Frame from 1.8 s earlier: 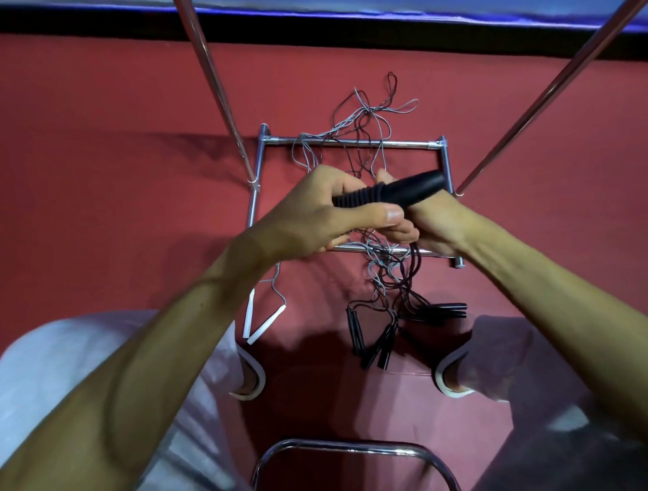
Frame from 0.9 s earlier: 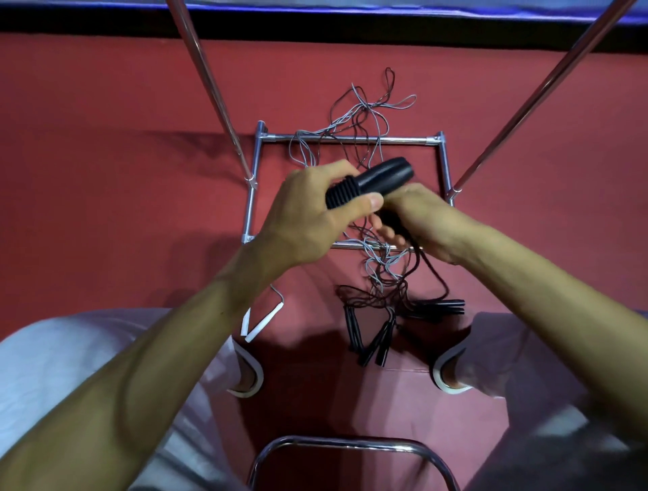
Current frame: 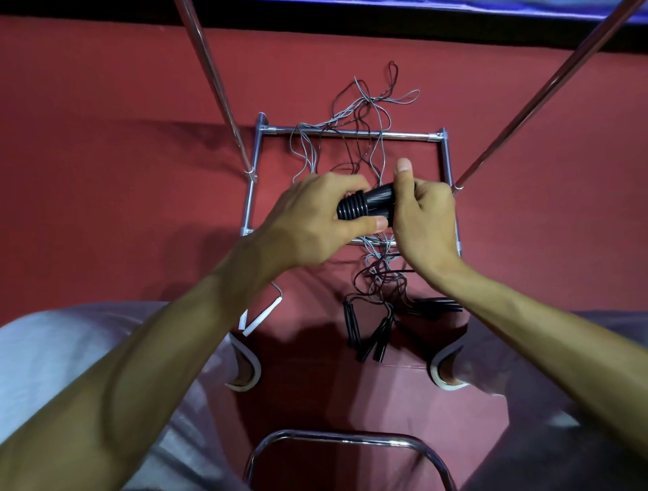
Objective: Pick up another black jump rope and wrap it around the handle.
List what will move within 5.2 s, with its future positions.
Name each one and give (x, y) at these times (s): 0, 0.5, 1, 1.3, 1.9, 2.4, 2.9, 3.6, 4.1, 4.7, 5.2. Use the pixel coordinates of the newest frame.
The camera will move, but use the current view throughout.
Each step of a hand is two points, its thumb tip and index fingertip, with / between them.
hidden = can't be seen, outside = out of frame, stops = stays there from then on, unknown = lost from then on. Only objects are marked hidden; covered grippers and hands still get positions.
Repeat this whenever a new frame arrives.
black jump rope with thick handles: (364, 205) (337, 163) (341, 159) (350, 173) (363, 210) (361, 230) (375, 234) (361, 212) (350, 174) (329, 153) (325, 151)
left hand: (385, 220)/(364, 208) (342, 134)/(345, 171) (343, 129)/(350, 170) (356, 155)/(340, 188) (384, 232)/(357, 200) (386, 258)/(354, 242) (380, 259)/(354, 260) (380, 231)/(359, 176) (374, 186)/(367, 163) (333, 125)/(357, 152) (327, 122)/(351, 155)
right hand: (402, 159)/(392, 215) (371, 179)/(392, 194) (403, 164)/(393, 191) (389, 185)/(406, 214) (373, 213)/(371, 237) (395, 237)/(396, 230) (383, 217)/(390, 226) (359, 237)/(368, 232) (373, 176)/(381, 209) (392, 177)/(387, 205) (387, 177)/(400, 196)

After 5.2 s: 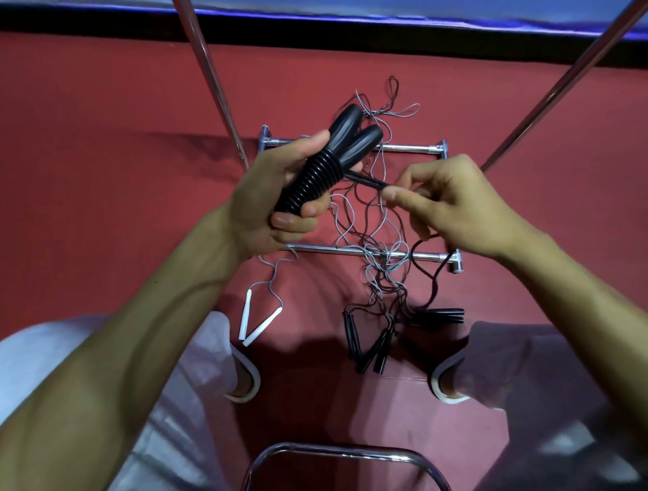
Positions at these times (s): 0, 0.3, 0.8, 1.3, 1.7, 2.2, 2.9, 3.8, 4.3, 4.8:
black jump rope with thick handles: (326, 167) (331, 167) (351, 197) (358, 223) (357, 238) (362, 251) (362, 215) (369, 224) (334, 192) (335, 193)
left hand: (328, 140)/(352, 171) (335, 140)/(331, 181) (369, 199)/(359, 197) (377, 235)/(362, 210) (377, 254)/(344, 255) (373, 242)/(330, 281) (393, 227)/(326, 233) (392, 228)/(381, 214) (347, 155)/(347, 188) (346, 162)/(340, 195)
right hand: (386, 192)/(399, 210) (397, 179)/(402, 210) (386, 205)/(379, 223) (374, 231)/(369, 250) (399, 241)/(397, 232) (386, 206)/(400, 227) (370, 220)/(377, 219) (375, 244)/(371, 245) (389, 208)/(397, 215) (389, 216)/(398, 208)

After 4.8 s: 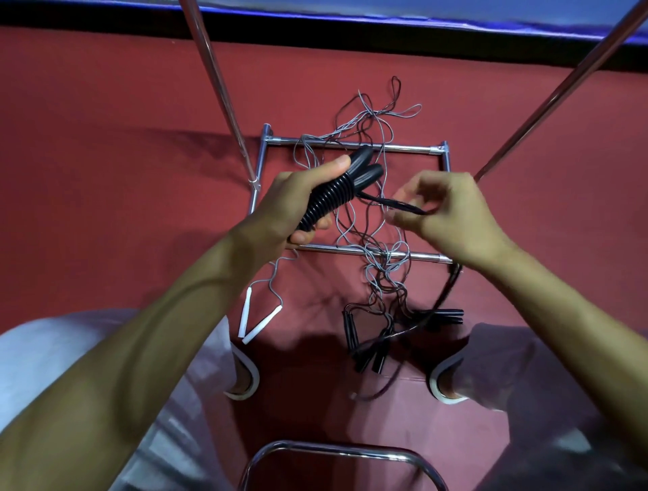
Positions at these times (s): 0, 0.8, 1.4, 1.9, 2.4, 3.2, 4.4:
black jump rope with thick handles: (335, 192) (360, 204) (352, 227) (370, 275) (368, 219) (364, 223) (328, 180)
left hand: (346, 161)/(341, 194) (368, 185)/(354, 215) (379, 238)/(343, 229) (389, 289)/(346, 298) (381, 244)/(336, 258) (387, 224)/(363, 236) (334, 147)/(335, 184)
right hand: (389, 215)/(397, 208) (389, 203)/(390, 232) (374, 231)/(372, 249) (394, 262)/(396, 255) (366, 230)/(386, 234) (382, 251)/(386, 250) (384, 202)/(387, 192)

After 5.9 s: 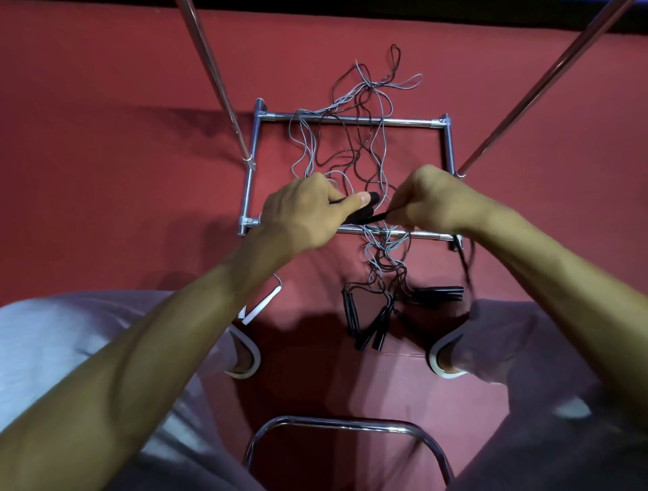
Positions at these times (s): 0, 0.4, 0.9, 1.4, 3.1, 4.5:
black jump rope with thick handles: (358, 212) (342, 235) (329, 246) (353, 244) (384, 192) (352, 168)
left hand: (370, 192)/(339, 213) (363, 213)/(315, 228) (360, 229)/(325, 241) (382, 213)/(353, 257) (393, 213)/(414, 167) (360, 176)/(368, 156)
right hand: (392, 220)/(389, 224) (377, 243)/(380, 240) (376, 236)/(387, 237) (387, 216)/(396, 218) (393, 207)/(396, 207) (394, 193)/(388, 203)

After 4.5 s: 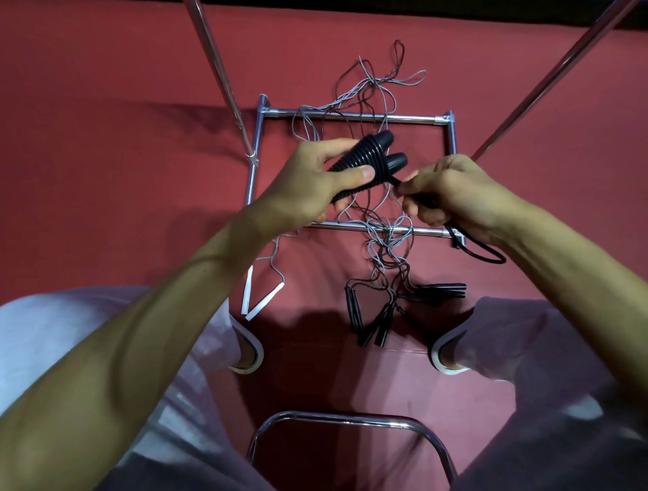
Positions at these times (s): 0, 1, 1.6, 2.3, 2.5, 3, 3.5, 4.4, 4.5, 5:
black jump rope with thick handles: (359, 164) (370, 174) (366, 164) (358, 187) (356, 188) (352, 182) (338, 170) (331, 168) stops
left hand: (368, 172)/(375, 152) (373, 187)/(380, 148) (373, 175)/(382, 168) (365, 169)/(386, 180) (362, 168)/(385, 182) (362, 165)/(368, 179) (344, 153)/(358, 167) (336, 150)/(340, 159) (336, 147)/(343, 168) (334, 154)/(341, 168)
right hand: (401, 189)/(395, 199) (391, 185)/(380, 195) (383, 164)/(387, 194) (382, 178)/(390, 192) (375, 184)/(379, 197) (362, 176)/(421, 148) (344, 198)/(345, 190) (344, 209)/(334, 197) (345, 208)/(341, 188) (341, 216)/(336, 181)

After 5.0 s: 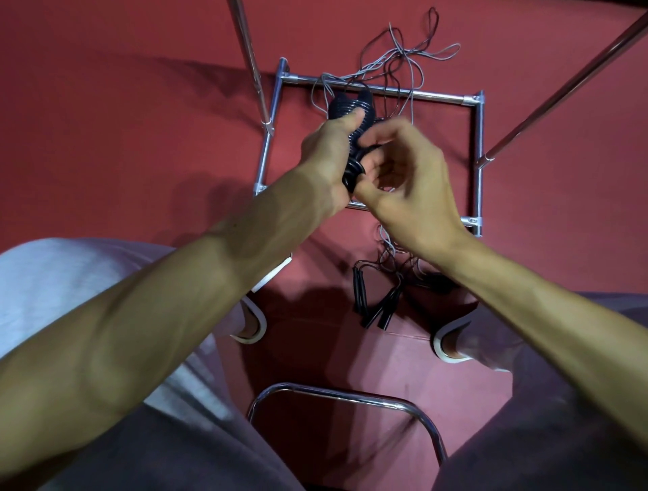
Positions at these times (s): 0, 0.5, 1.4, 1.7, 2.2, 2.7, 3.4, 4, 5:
black jump rope with thick handles: (356, 136) (356, 141) (355, 142) (364, 133) (372, 130) (353, 139) (349, 125) (348, 133) (367, 149)
left hand: (361, 121)/(367, 137) (362, 128)/(361, 146) (362, 127)/(372, 137) (376, 118)/(380, 130) (381, 122)/(391, 139) (355, 123)/(370, 138) (347, 105)/(357, 125) (349, 113)/(362, 128) (379, 137)/(390, 147)
right hand: (365, 188)/(363, 149) (364, 184)/(360, 157) (364, 172)/(363, 159) (372, 162)/(368, 159) (354, 173)/(355, 159) (359, 175)/(368, 148) (356, 163)/(354, 139) (366, 171)/(368, 147) (392, 187)/(381, 170)

